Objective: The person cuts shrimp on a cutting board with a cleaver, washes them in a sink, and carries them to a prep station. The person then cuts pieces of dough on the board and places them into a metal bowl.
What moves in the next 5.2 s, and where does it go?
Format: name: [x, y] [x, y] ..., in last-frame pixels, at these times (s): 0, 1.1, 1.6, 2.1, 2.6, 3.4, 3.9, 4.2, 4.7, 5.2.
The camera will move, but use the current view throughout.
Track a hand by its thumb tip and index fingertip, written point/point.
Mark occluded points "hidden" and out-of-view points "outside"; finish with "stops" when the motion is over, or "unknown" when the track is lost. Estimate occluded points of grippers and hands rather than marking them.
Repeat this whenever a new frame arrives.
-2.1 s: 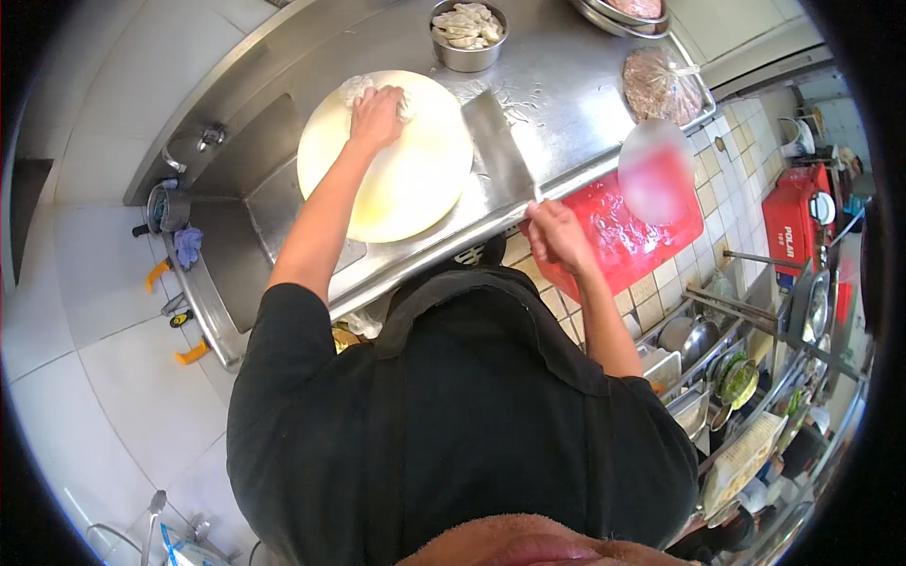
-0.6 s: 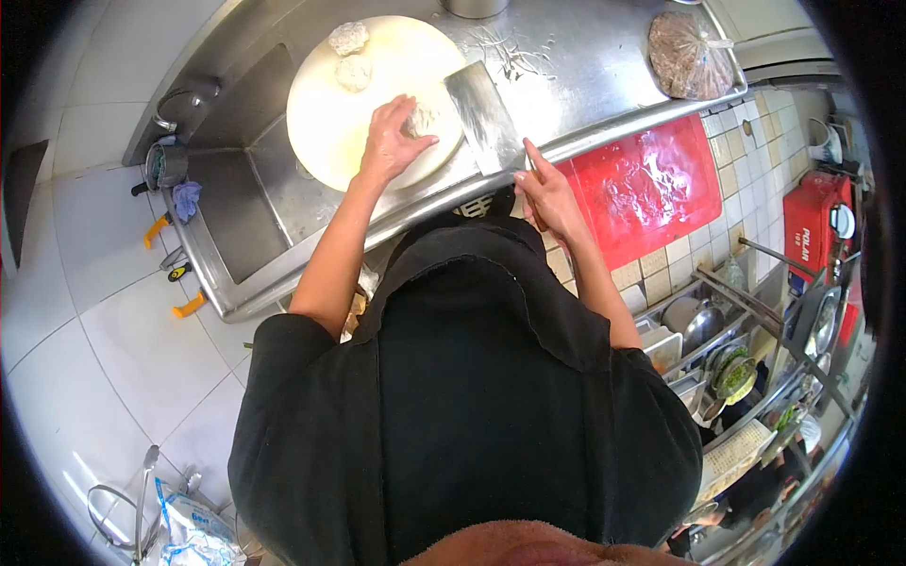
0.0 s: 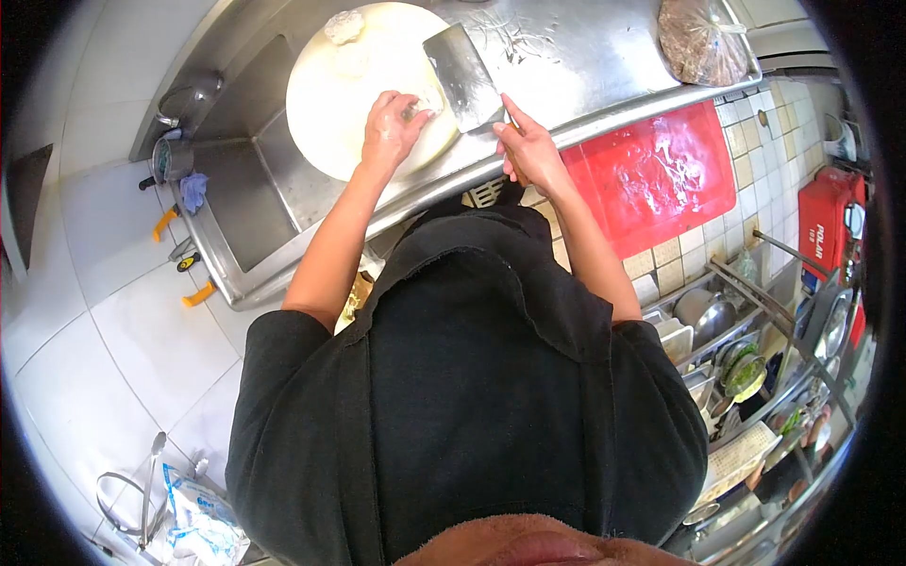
steel cleaver with wooden handle: [463, 78] [459, 77] [464, 114] [453, 112] [443, 115] [462, 114] [451, 100] [461, 93] [472, 99] [453, 110]
round pale dough piece: [422, 99] [426, 102] [426, 99] [423, 98] [424, 101] [415, 104] [415, 127] [395, 144] [419, 112] [419, 105]
left hand: [425, 117]/[417, 102] [423, 112]/[418, 97] [420, 111]/[417, 96] [417, 112]/[409, 101] [415, 115]/[411, 106] [429, 113]/[406, 110] [422, 141]/[406, 126] [406, 153]/[389, 139] [421, 132]/[407, 116] [418, 123]/[413, 106]
right hand: [498, 130]/[505, 101] [484, 134]/[497, 103] [495, 174]/[504, 138] [486, 167]/[492, 132] [482, 170]/[487, 134] [502, 184]/[508, 138] [498, 158]/[498, 117] [512, 146]/[510, 107] [514, 169]/[513, 129] [507, 172]/[499, 136]

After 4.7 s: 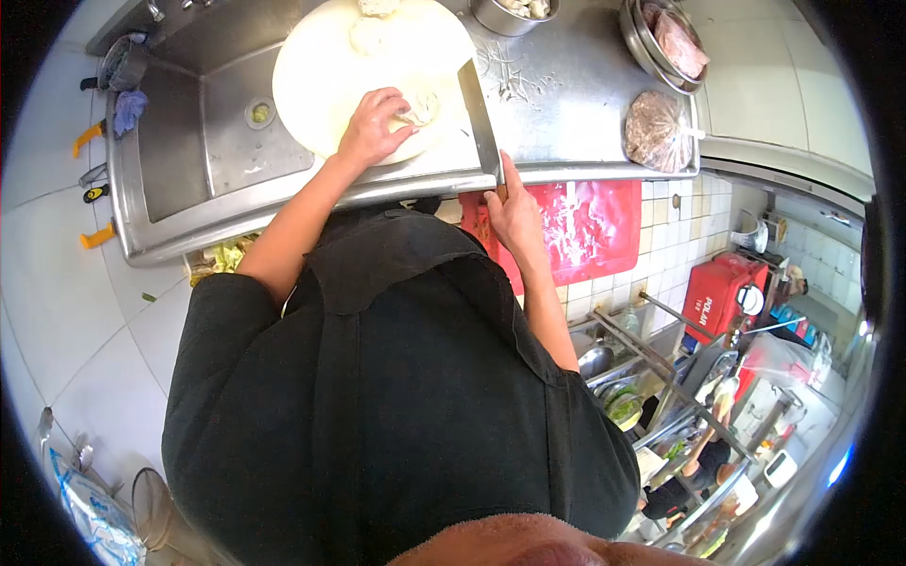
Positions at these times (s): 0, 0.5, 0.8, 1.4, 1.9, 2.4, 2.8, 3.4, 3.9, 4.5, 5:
steel cleaver with wooden handle: [478, 117] [459, 121] [459, 111] [442, 112] [435, 114] [432, 99] [431, 121] [459, 94] [445, 132] [572, 20] [548, 107]
round pale dough piece: [418, 109] [421, 103] [420, 102] [418, 108] [411, 109] [410, 107] [411, 100] [414, 94] [437, 88] outside hidden
left hand: [411, 128]/[405, 108] [412, 118]/[415, 101] [415, 121]/[417, 104] [418, 121]/[419, 100] [418, 118]/[414, 102] [409, 120]/[407, 108] [407, 120]/[406, 105] [408, 118]/[403, 103] [441, 105]/[437, 74] outside outside
right hand: [493, 191]/[503, 156] [488, 192]/[490, 159] [491, 165]/[489, 168] [478, 153]/[478, 160] [477, 161]/[477, 173] [470, 143]/[468, 161] [472, 165]/[473, 180] [508, 145]/[497, 188] [473, 172]/[454, 207] [591, 73]/[564, 103] [564, 158]/[538, 176]

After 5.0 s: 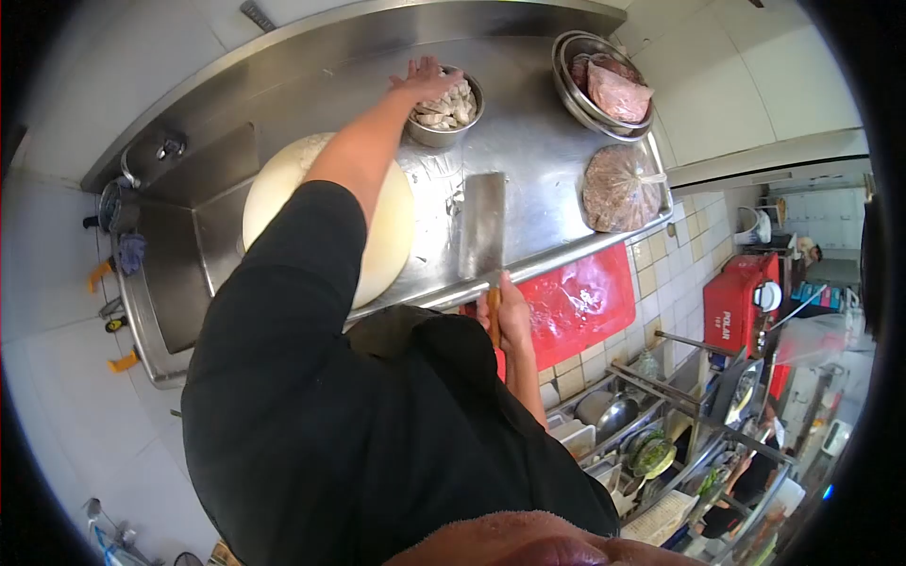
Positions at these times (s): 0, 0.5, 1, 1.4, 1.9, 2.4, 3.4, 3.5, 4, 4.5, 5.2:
steel cleaver with wooden handle: [483, 226] [418, 257] [408, 275] [402, 270] [393, 249] [383, 282] [365, 274] [365, 291] [372, 290] [372, 279] [365, 280]
round pale dough piece: [314, 187] [314, 188] [352, 226] [364, 246] [363, 247] [366, 250] [365, 245] [365, 244] [362, 244] [367, 252] [364, 262]
left hand: [453, 73]/[428, 55] [313, 209]/[301, 172] [354, 239]/[359, 209] [351, 264]/[353, 244] [353, 260]/[357, 243] [350, 264]/[350, 250] [348, 259]/[347, 252] [348, 260]/[347, 252] [346, 262]/[342, 252] [358, 281]/[355, 241] [354, 276]/[359, 257]
right hand: [507, 273]/[485, 297] [439, 304]/[439, 314] [417, 324]/[415, 326] [404, 319]/[427, 291] [391, 298]/[416, 270] [386, 335]/[408, 303] [373, 326]/[391, 294] [373, 339]/[389, 304] [385, 345]/[398, 310] [382, 339]/[392, 302] [380, 332]/[389, 327]

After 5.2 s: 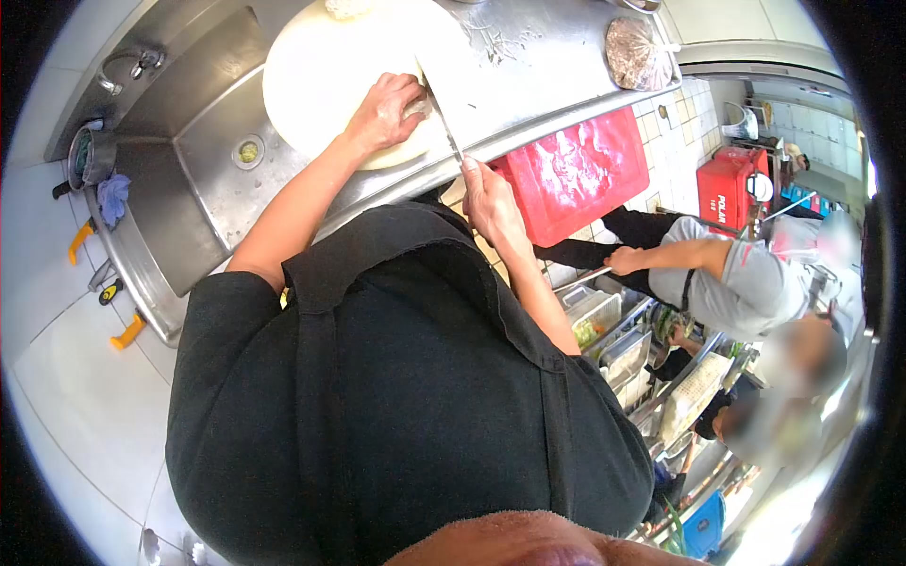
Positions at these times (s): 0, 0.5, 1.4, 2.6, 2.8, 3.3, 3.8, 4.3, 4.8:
steel cleaver with wooden handle: [440, 110] [431, 97] [422, 90] [477, 97] [471, 117] [520, 31] [583, 49] [575, 61] [566, 66]
round pale dough piece: [418, 108] [416, 107] [412, 104] [413, 96] [434, 87] outside hidden hidden hidden
left hand: [417, 116]/[422, 94] [414, 113]/[417, 98] [404, 117]/[403, 104] [411, 113]/[400, 90] [439, 103]/[415, 67] outside outside outside outside
right hand: [472, 162]/[467, 165] [459, 139]/[457, 155] [456, 135]/[452, 149] [520, 141]/[500, 169] [516, 148]/[507, 183] [548, 62]/[540, 98] [602, 88]/[588, 111] [596, 99]/[581, 123] [590, 104]/[575, 132]

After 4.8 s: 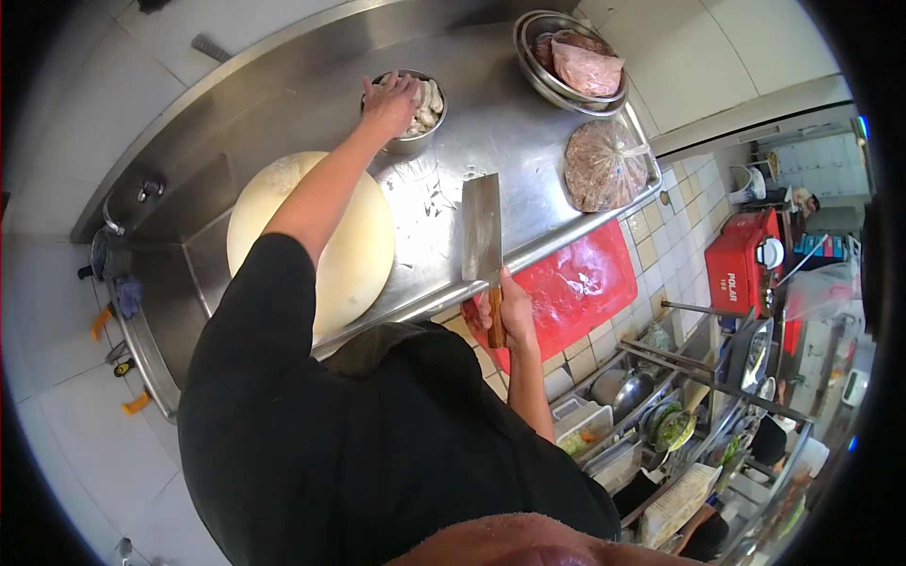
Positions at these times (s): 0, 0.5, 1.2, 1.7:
steel cleaver with wooden handle: [481, 228] [461, 242] [375, 268] [257, 300]
round pale dough piece: [286, 174] [278, 185] [267, 200] [202, 233]
left hand: [412, 100]/[410, 75] [396, 97]/[380, 64] [276, 212]/[262, 190] [200, 244]/[200, 222]
right hand: [507, 268]/[487, 302] [482, 286]/[471, 310] [409, 317]/[411, 310] [303, 336]/[301, 310]

